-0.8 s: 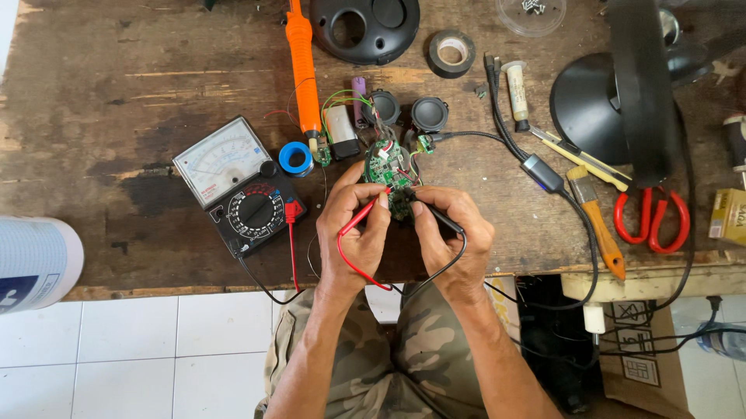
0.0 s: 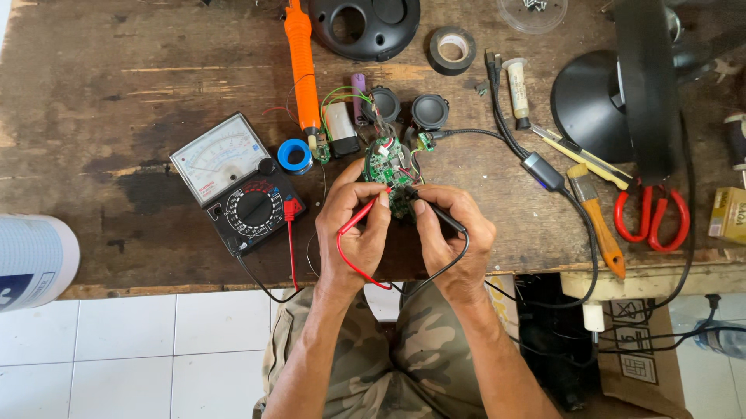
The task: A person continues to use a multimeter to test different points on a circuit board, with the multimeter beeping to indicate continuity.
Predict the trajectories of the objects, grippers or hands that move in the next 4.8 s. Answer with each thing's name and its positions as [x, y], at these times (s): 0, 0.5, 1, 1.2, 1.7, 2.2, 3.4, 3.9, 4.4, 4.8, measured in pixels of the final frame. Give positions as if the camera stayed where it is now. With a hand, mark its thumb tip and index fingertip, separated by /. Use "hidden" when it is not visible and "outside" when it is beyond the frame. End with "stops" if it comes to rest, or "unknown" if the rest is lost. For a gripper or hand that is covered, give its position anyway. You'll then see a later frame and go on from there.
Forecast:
black multimeter probe: [441, 214] [441, 215] [442, 215] [442, 215] [441, 215] [441, 214] [440, 215] [439, 216] [430, 220] [424, 223]
right hand: [421, 199]/[420, 195] [419, 197]/[419, 195] [420, 198]/[420, 196] [420, 198]/[420, 196] [420, 199]/[420, 197] [418, 197]/[418, 195] [416, 197]/[418, 194] [417, 200]/[415, 195] [410, 203]/[408, 195] [408, 204]/[405, 197]

